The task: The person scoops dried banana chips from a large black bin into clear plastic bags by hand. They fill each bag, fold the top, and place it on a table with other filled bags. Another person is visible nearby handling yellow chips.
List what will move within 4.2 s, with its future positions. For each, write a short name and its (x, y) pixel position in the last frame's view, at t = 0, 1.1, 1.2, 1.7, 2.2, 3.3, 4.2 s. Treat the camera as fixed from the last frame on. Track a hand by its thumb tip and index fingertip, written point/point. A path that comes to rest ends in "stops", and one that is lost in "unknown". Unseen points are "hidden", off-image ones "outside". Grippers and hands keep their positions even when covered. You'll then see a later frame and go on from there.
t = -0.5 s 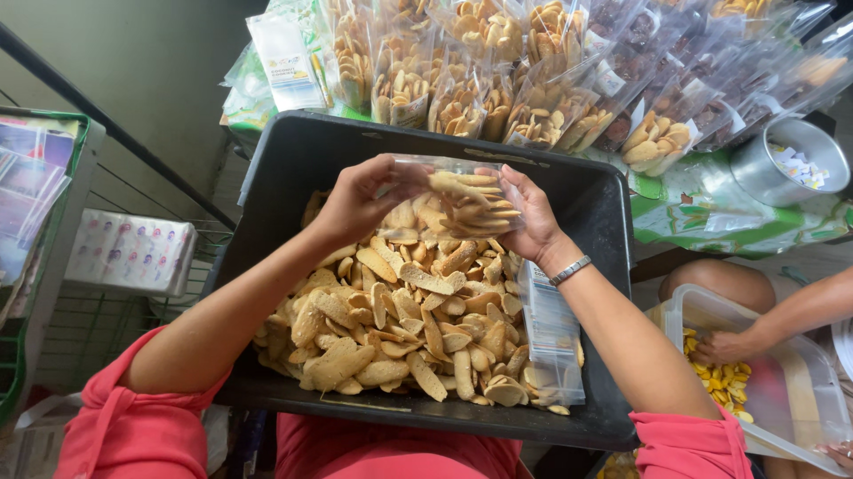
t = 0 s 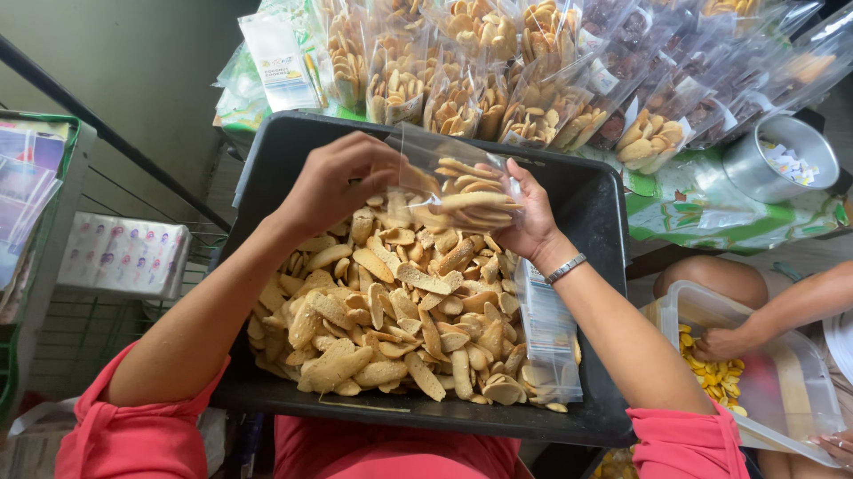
clear plastic bag of banana chips: (456, 184) (449, 199) (447, 200) (449, 200) (447, 201) (440, 211) (483, 161)
long banana chip: (416, 177) (442, 189) (440, 186) (416, 202) (413, 200) hidden hidden
left hand: (397, 176)/(402, 165) (413, 197)/(413, 179) (412, 191)/(415, 173) (406, 234)/(420, 195) (391, 214)/(402, 206) (417, 244)/(427, 214) (417, 271)/(419, 267)
right hand: (514, 161)/(478, 168) (502, 167)/(471, 173) (499, 169)/(469, 175) (502, 170)/(470, 175) (500, 170)/(467, 176) (490, 179)/(455, 187) (546, 149)/(523, 145)

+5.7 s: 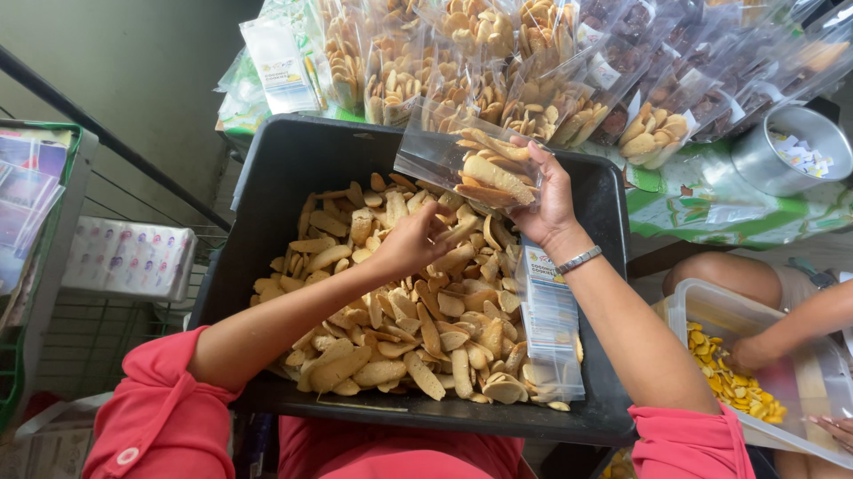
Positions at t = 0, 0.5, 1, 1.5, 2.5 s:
clear plastic bag of banana chips: (473, 162) (476, 158) (486, 154) (472, 171) (457, 190)
long banana chip: hidden hidden (408, 163) (429, 182) (441, 207)
left hand: (452, 243)/(450, 223) (458, 270)/(451, 252) (389, 180)/(394, 166) (399, 184)/(410, 165) (405, 199)/(414, 195)
right hand: (536, 145)/(514, 140) (539, 142)/(516, 135) (552, 137)/(526, 133) (534, 148)/(504, 140) (517, 155)/(487, 150)

